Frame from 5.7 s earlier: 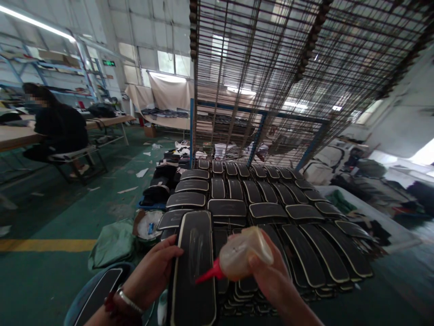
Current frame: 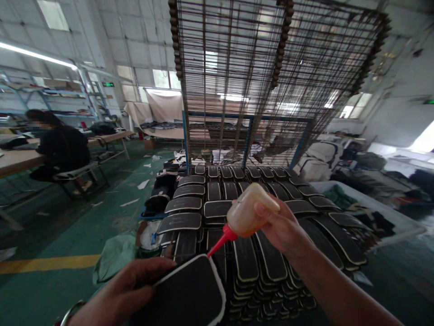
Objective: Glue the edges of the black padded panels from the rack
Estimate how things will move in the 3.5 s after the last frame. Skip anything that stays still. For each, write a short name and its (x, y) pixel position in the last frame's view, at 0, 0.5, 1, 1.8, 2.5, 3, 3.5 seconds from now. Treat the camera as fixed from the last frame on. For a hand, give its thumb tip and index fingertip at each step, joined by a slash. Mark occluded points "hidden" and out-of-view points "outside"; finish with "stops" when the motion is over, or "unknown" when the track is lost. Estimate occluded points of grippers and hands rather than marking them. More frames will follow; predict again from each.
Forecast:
glue squeeze bottle with red nozzle: (250, 211) (252, 215) (258, 212) (246, 220) (234, 252) (239, 240) (237, 245)
black padded panel with white trim: (184, 299) (181, 287) (178, 268) (180, 260) (167, 267) (162, 257) (163, 255)
left hand: (156, 290)/(174, 269) (156, 272)/(170, 256) (162, 260)/(170, 244) (175, 254)/(173, 237) (161, 243)/(162, 231) (143, 255)/(134, 248) (143, 265)/(137, 257)
right hand: (256, 203)/(250, 198) (258, 206)/(252, 200) (264, 203)/(260, 202) (253, 212)/(250, 210) (243, 251)/(237, 229) (246, 238)/(243, 223) (245, 244)/(240, 228)

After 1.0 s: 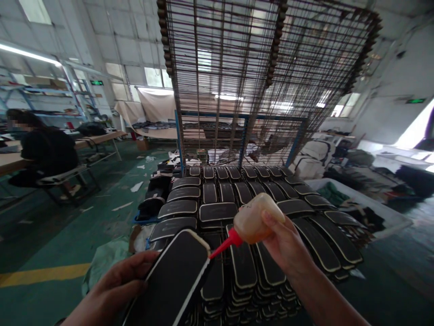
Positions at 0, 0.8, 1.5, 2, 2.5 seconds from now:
glue squeeze bottle with red nozzle: (256, 220) (243, 229) (231, 267) (236, 252) (234, 257)
black padded panel with white trim: (170, 285) (171, 278) (157, 284) (152, 272) (154, 269)
left hand: (150, 278)/(161, 258) (166, 271)/(164, 251) (150, 258)/(152, 243) (130, 272)/(119, 265) (131, 283)/(122, 276)
right hand: (263, 210)/(258, 208) (251, 220)/(248, 217) (240, 266)/(234, 240) (244, 249)/(240, 232) (243, 256)/(237, 236)

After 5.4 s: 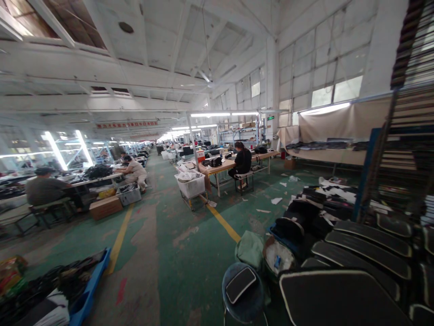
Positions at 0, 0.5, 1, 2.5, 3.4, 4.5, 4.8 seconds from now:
black padded panel with white trim: hidden (328, 293) (320, 316) outside outside outside outside

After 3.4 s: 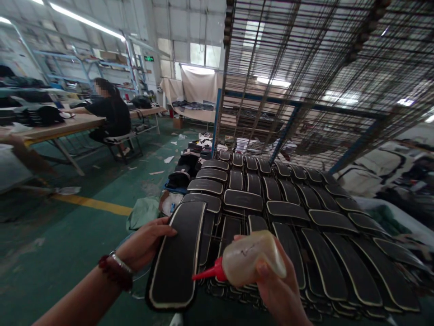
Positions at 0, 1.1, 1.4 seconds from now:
glue squeeze bottle with red nozzle: (250, 258) (238, 236) (252, 223)
black padded panel with white trim: (179, 254) (197, 255) (201, 257)
left hand: (181, 236)/(187, 222) (194, 242)/(199, 228) (197, 244)/(202, 229)
right hand: (259, 263)/(254, 236) (245, 232)/(244, 222) (260, 225)/(259, 212)

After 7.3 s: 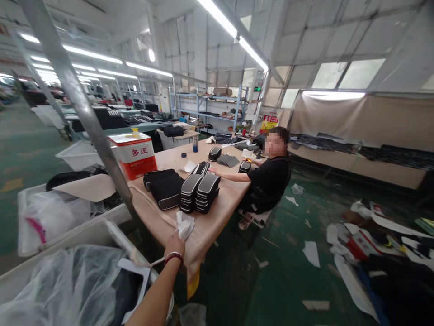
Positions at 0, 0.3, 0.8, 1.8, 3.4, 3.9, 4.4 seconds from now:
glue squeeze bottle with red nozzle: hidden (287, 288) (239, 245) (248, 291) outside outside (231, 309)
white wiping cloth: (184, 225) (186, 224) (207, 252) (234, 290) hidden (190, 245) (171, 247)
left hand: (186, 236)/(182, 234) (185, 231)/(184, 232) (196, 249)/(199, 241) (226, 289)/(227, 275) unknown
right hand: (302, 272)/(299, 264) (275, 252)/(273, 254) (248, 236)/(241, 237) (255, 274)/(226, 278) (241, 313)/(215, 313) outside outside/(216, 297)

